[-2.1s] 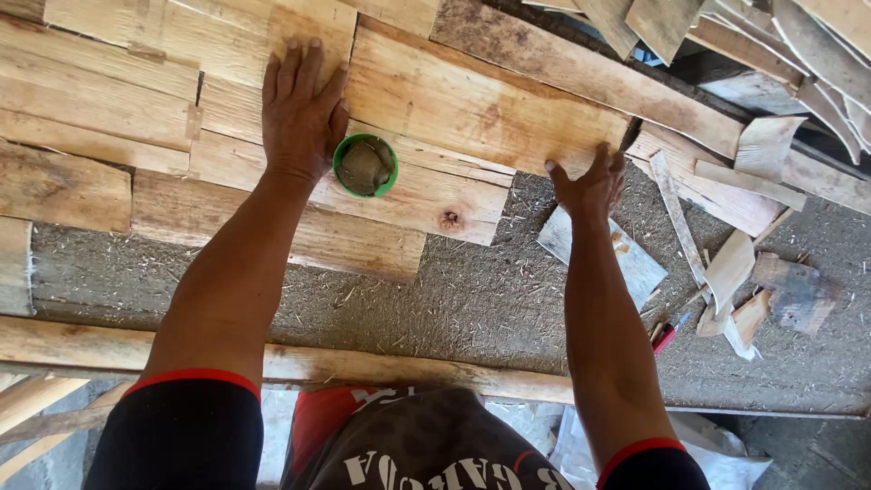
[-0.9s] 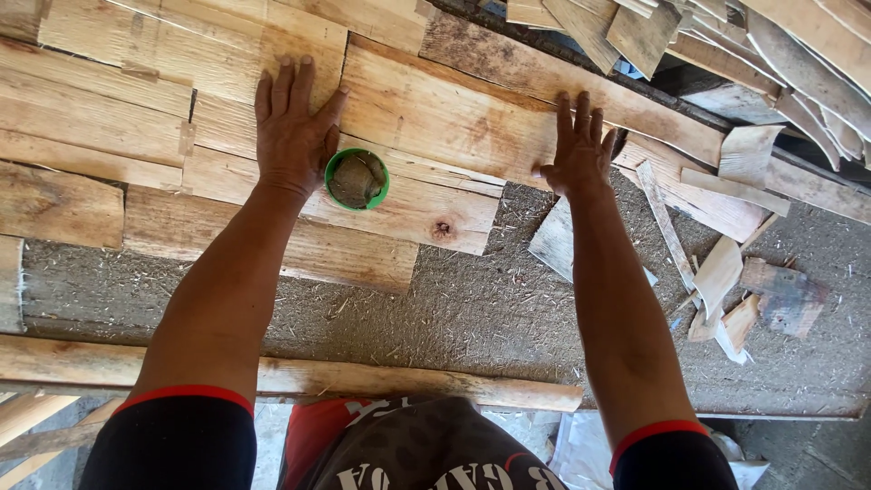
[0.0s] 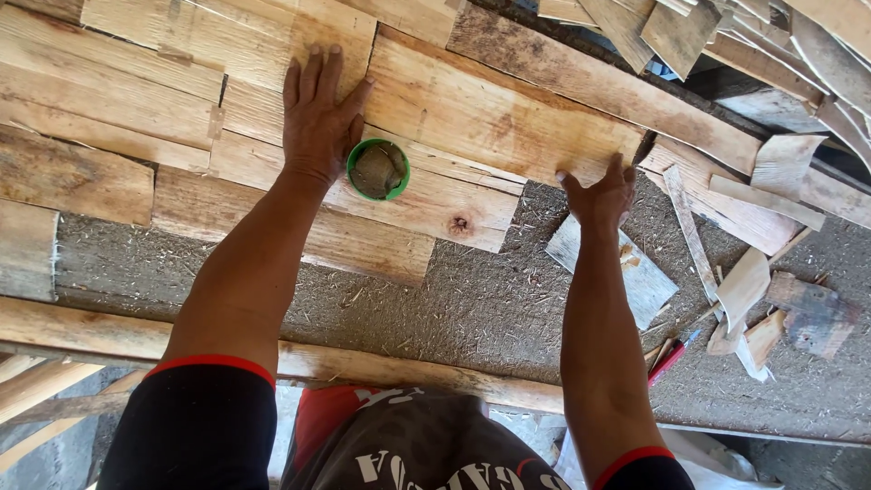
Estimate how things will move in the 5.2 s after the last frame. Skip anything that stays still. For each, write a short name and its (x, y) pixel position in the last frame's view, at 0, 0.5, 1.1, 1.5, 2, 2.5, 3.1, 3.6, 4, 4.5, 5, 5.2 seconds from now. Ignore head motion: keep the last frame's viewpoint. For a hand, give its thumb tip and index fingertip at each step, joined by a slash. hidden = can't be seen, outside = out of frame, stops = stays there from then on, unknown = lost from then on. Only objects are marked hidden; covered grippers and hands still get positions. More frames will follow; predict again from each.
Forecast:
left hand: (359, 112)/(369, 78) (361, 110)/(367, 82) (359, 101)/(360, 60) (341, 119)/(342, 82) (300, 173)/(272, 137) (296, 174)/(275, 142) (296, 174)/(275, 142) (294, 176)/(272, 142) (290, 177)/(267, 141) (340, 148)/(338, 110) (368, 145)/(373, 111) (370, 144)/(373, 109)
right hand: (556, 175)/(624, 155) (555, 178)/(613, 156) (521, 200)/(550, 165) (523, 219)/(538, 206) (507, 236)/(515, 244) (506, 237)/(512, 246) (501, 243)/(509, 250) (444, 210)/(483, 168) (436, 205)/(475, 167) (439, 205)/(475, 167) (482, 186)/(504, 153) (581, 169)/(625, 161)

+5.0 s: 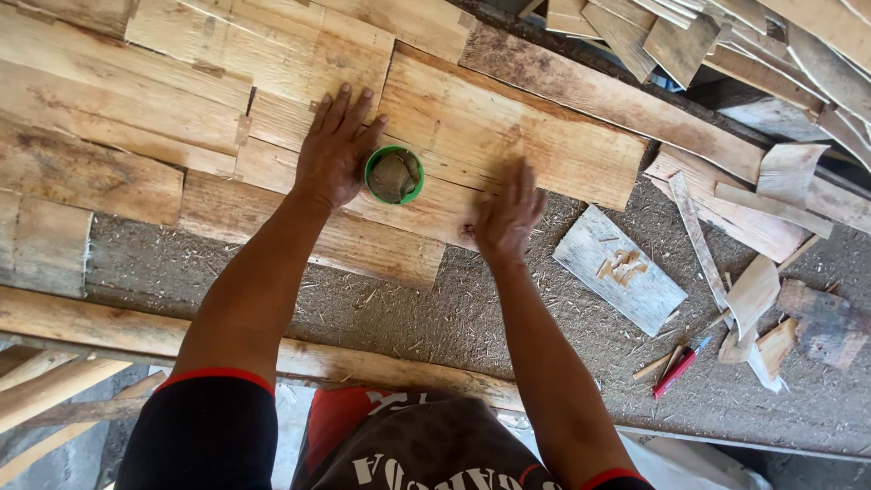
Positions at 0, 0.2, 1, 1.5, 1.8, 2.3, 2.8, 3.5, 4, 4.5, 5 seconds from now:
right hand: (486, 189)/(507, 159) (582, 177)/(623, 169) (640, 172)/(633, 185) (639, 175)/(631, 182) (641, 169)/(634, 179) (643, 171)/(633, 179) (636, 173)/(630, 182) (611, 175)/(643, 177) (429, 196)/(454, 152) (433, 191)/(451, 153) (438, 190)/(451, 154)

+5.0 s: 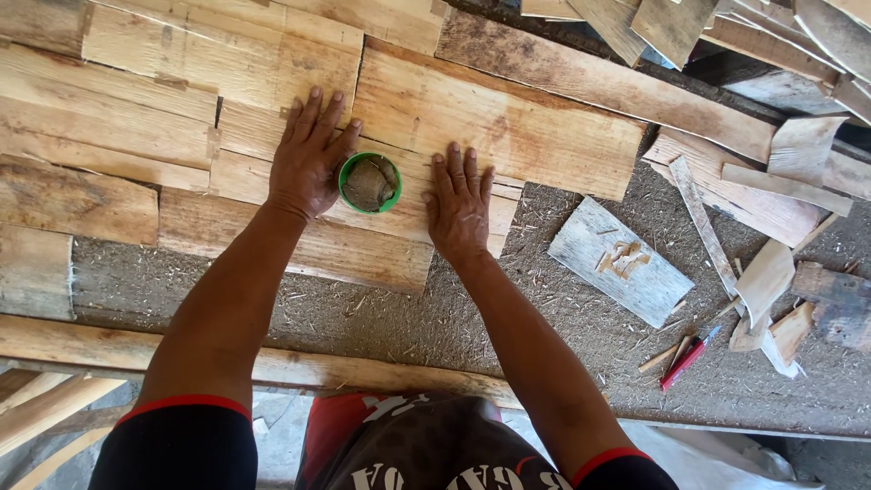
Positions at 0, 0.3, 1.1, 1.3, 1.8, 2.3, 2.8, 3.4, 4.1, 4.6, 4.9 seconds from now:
left hand: (355, 150)/(360, 119) (336, 143)/(334, 106) (444, 302)/(431, 272) (440, 296)/(427, 268) (441, 296)/(427, 265) (441, 293)/(424, 262) (440, 294)/(422, 264) (433, 295)/(418, 262) (429, 295)/(418, 262) (372, 253)/(324, 220) (385, 262)/(357, 231)
right hand: (427, 191)/(439, 152) (426, 196)/(440, 152) (461, 215)/(453, 161) (456, 217)/(449, 160) (456, 217)/(448, 159) (452, 214)/(444, 154) (455, 213)/(446, 152) (457, 214)/(446, 156) (432, 255)/(446, 160) stops

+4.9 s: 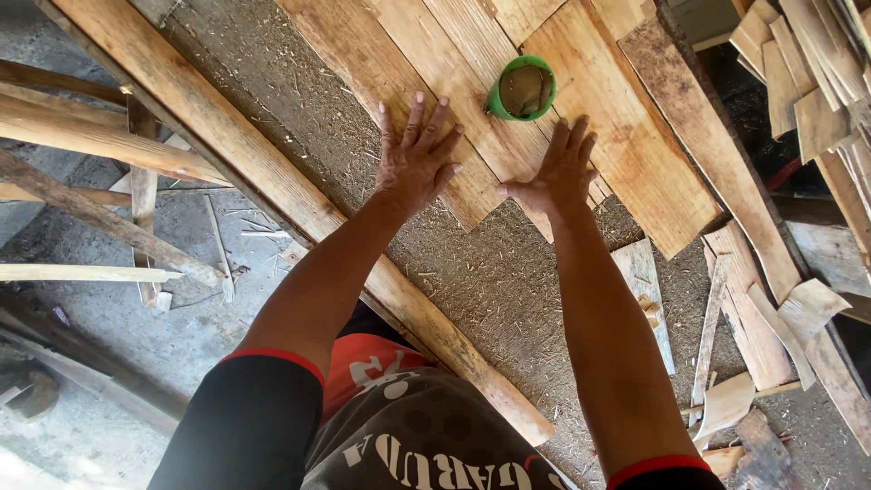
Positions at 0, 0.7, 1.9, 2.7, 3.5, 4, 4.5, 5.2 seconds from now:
small strip of brown paper tape: hidden hidden hidden hidden (627, 306) (549, 266) (507, 219) (505, 138)
left hand: (465, 162)/(458, 121) (489, 186)/(503, 167) (550, 168)/(565, 124) (557, 192)/(561, 137) (553, 203)/(554, 152) (552, 262)/(536, 257) (504, 216)/(505, 205) (502, 130)/(510, 103)
right hand: (500, 192)/(568, 118) (508, 193)/(566, 123) (578, 186)/(579, 141) (569, 378)/(579, 372) (606, 300)/(610, 310) (549, 275)/(555, 282) (512, 237)/(519, 235) (513, 146)/(512, 146)

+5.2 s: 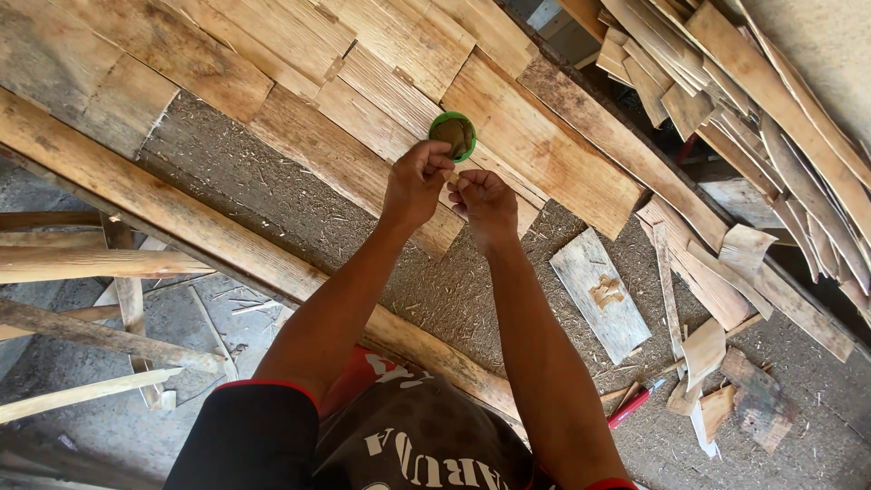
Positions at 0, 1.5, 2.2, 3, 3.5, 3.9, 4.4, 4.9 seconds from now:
small strip of brown paper tape: (452, 176) (439, 125) (450, 138) (456, 139) (450, 136) (439, 125) (431, 125) (463, 200)
left hand: (448, 170)/(448, 148) (423, 123)/(420, 134) (447, 127)/(420, 127) (436, 119)/(416, 118) (443, 128)/(436, 104) (438, 120)/(424, 94) (422, 119)/(402, 109) (463, 195)/(456, 178)
right hand: (460, 180)/(460, 180) (450, 143)/(448, 139) (455, 136)/(454, 144) (464, 145)/(464, 155) (459, 140)/(461, 147) (456, 177)/(447, 121) (467, 184)/(452, 128) (473, 205)/(469, 208)

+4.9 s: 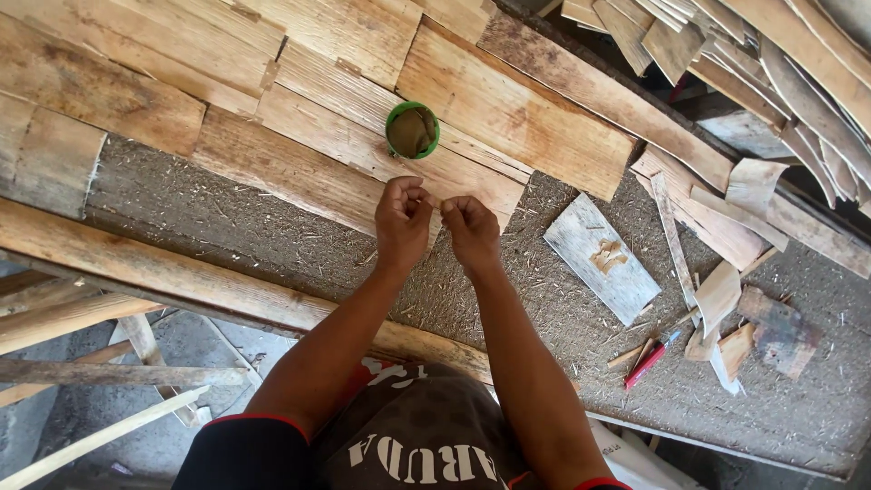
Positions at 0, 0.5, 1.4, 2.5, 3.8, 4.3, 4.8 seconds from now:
small strip of brown paper tape: (433, 201) (502, 208) (515, 159) (475, 140) (475, 134) stops
left hand: (432, 198)/(421, 181) (470, 189)/(470, 154) (487, 176)/(470, 131) (468, 173)/(470, 133) stops
right hand: (445, 204)/(442, 207) (508, 211)/(504, 216) (517, 156)/(517, 158) (479, 133)/(484, 123) (471, 132)/(494, 115) stops

